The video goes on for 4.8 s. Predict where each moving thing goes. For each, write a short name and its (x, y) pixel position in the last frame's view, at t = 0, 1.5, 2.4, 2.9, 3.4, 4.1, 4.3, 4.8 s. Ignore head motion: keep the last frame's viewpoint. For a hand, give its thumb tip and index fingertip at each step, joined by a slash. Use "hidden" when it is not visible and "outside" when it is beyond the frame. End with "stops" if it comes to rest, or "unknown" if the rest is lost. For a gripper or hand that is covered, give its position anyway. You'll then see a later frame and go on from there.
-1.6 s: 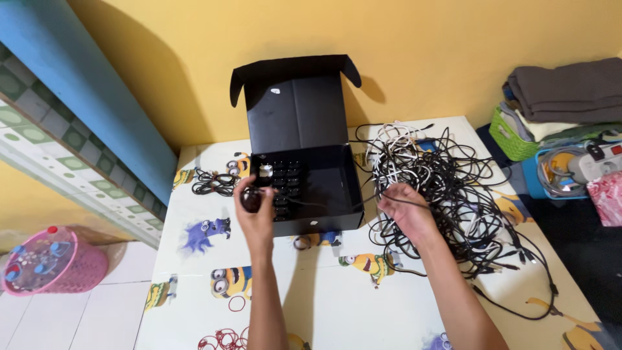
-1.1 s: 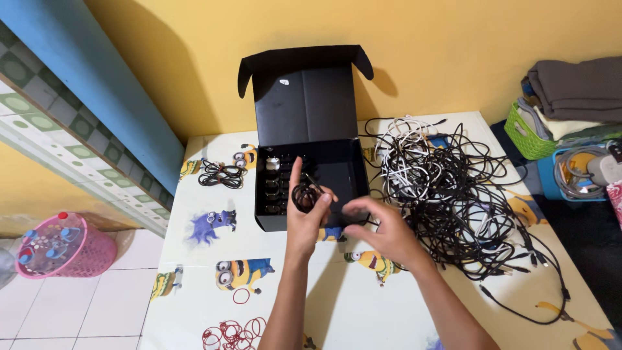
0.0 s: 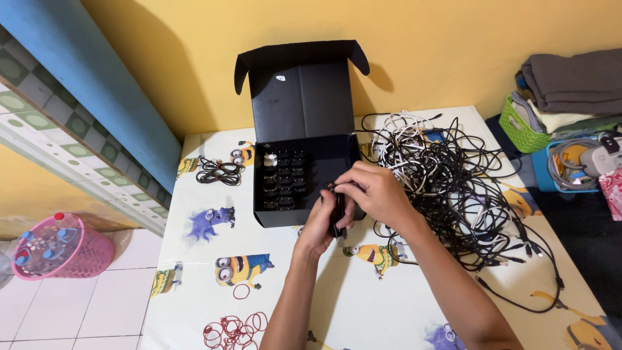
black USB cable: (336, 209) (290, 196) (283, 198) (280, 198) (277, 198) (296, 196) (316, 201) (320, 203)
left hand: (322, 189)/(351, 196) (277, 178)/(289, 183) (265, 181)/(274, 183) (260, 183)/(270, 185) (258, 183)/(269, 185) (291, 176)/(299, 181) (319, 179)/(327, 187) (313, 178)/(328, 189)
right hand: (340, 187)/(341, 182) (345, 206)/(348, 203) (368, 210)/(364, 204) (372, 203)/(376, 203) (382, 197)/(376, 196) (367, 237)/(365, 235) (361, 229)/(360, 227) (362, 215)/(361, 207)

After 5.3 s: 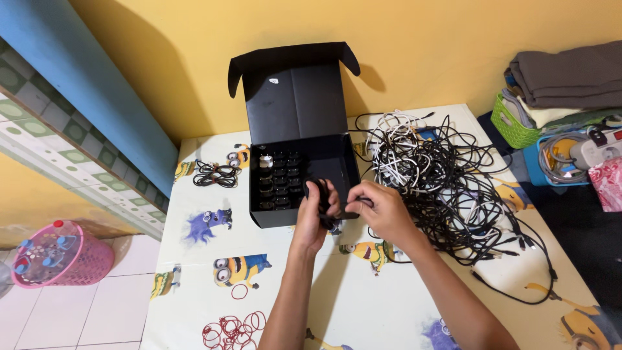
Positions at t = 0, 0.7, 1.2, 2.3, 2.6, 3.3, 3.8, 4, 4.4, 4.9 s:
black USB cable: (322, 203) (320, 202) (322, 201) (324, 202) (336, 206) (297, 191) (280, 197) (267, 202) (266, 208) (253, 211)
left hand: (306, 181)/(331, 189) (302, 188)/(326, 188) (333, 197)/(332, 190) (311, 185)/(324, 191) (314, 187)/(333, 195) (269, 170)/(291, 177) (256, 182)/(277, 181) (239, 188)/(258, 187) (242, 196)/(262, 193) (225, 202)/(245, 198)
right hand: (349, 205)/(353, 200) (355, 198)/(360, 201) (352, 209)/(358, 219) (350, 204)/(356, 200) (392, 202)/(390, 200) (404, 175)/(408, 172) (360, 229)/(359, 228) (348, 235)/(355, 228) (368, 176)/(363, 176) (344, 213)/(343, 205)

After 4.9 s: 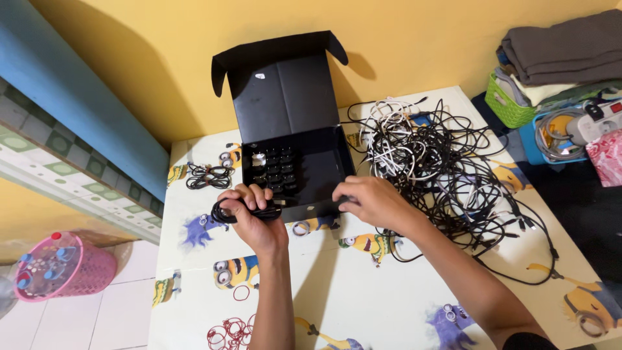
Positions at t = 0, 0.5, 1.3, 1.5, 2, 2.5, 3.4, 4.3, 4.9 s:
black USB cable: (248, 211) (269, 199) (317, 205) (322, 215) (308, 204) (300, 201) (268, 203) (225, 213) (272, 206)
left hand: (219, 204)/(239, 199) (263, 179)/(275, 181) (313, 191)/(326, 201) (321, 191)/(334, 203) (304, 182)/(320, 194) (290, 183)/(308, 182) (249, 186)/(268, 190) (190, 209)/(211, 206) (241, 194)/(262, 194)
right hand: (341, 208)/(340, 200) (335, 233)/(332, 229) (319, 187)/(326, 178) (322, 185)/(321, 183) (329, 188)/(329, 173) (336, 195)/(338, 189) (338, 214)/(340, 209) (427, 177)/(422, 165) (330, 215)/(324, 199)

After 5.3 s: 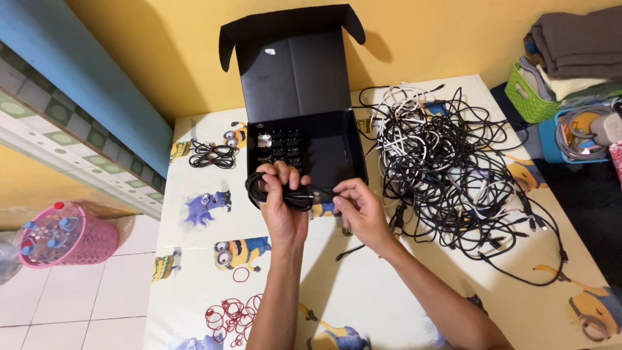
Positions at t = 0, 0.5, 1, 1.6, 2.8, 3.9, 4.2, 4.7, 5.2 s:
black USB cable: (280, 193) (270, 193) (273, 190) (316, 196) (306, 191) (315, 190) (309, 188) (318, 194) (343, 181)
left hand: (264, 175)/(274, 175) (257, 173)/(263, 176) (258, 174)/(269, 169) (295, 170)/(324, 175) (315, 184)/(314, 172) (322, 173)/(323, 173) (303, 170)/(306, 169) (313, 175)/(314, 178) (363, 174)/(351, 146)
right hand: (337, 201)/(336, 195) (349, 201)/(348, 200) (361, 196)/(351, 196) (326, 206)/(329, 190) (363, 182)/(361, 175) (332, 193)/(333, 188) (334, 193)/(333, 189) (331, 209)/(339, 190) (383, 191)/(386, 172)

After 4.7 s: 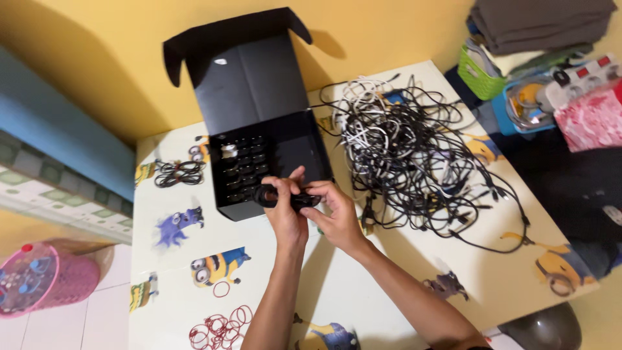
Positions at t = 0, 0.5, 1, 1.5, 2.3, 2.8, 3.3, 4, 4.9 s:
black USB cable: (288, 198) (313, 182) (367, 184) (354, 201) (331, 192) (279, 200) (163, 276) (164, 272) (314, 186)
left hand: (280, 180)/(282, 183) (332, 173)/(317, 147) (365, 193)/(359, 134) (363, 206)/(365, 213) (340, 203)/(334, 194) (279, 196)/(275, 198) (159, 280)/(155, 285) (161, 275)/(158, 280) (306, 188)/(300, 190)
right hand: (303, 211)/(309, 192) (350, 189)/(350, 169) (365, 190)/(360, 177) (361, 183)/(355, 177) (331, 190)/(328, 185) (286, 186)/(285, 180) (212, 277)/(212, 275) (215, 278)/(222, 273) (341, 175)/(345, 171)

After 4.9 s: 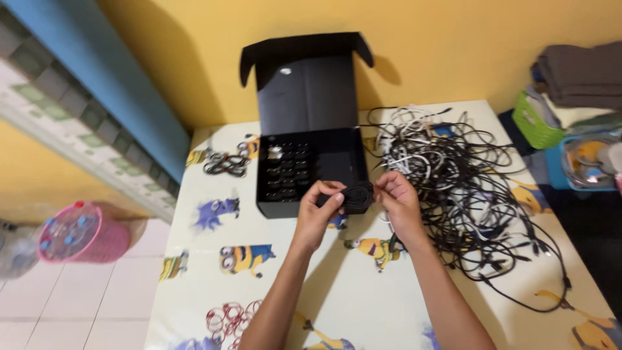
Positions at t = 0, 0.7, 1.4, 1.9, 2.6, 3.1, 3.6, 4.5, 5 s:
black USB cable: (348, 195) (361, 203) (355, 208) (344, 198) (338, 199) (350, 200) (340, 190) (326, 188) (338, 207)
red rubber band: hidden hidden hidden (364, 177) hidden hidden hidden (337, 211) hidden
left hand: (341, 195)/(335, 197) (355, 200)/(350, 202) (349, 204)/(344, 205) (339, 196)/(335, 198) (333, 197)/(329, 197) (344, 200)/(341, 200) (333, 192)/(332, 181) (311, 181)/(321, 176) (331, 204)/(337, 203)
right hand: (375, 189)/(380, 186) (368, 200)/(376, 191) (377, 198)/(389, 195) (380, 182)/(384, 172) (357, 205)/(362, 190) (344, 211)/(361, 180) (343, 207)/(355, 195) (350, 224)/(351, 235) (389, 182)/(353, 188)

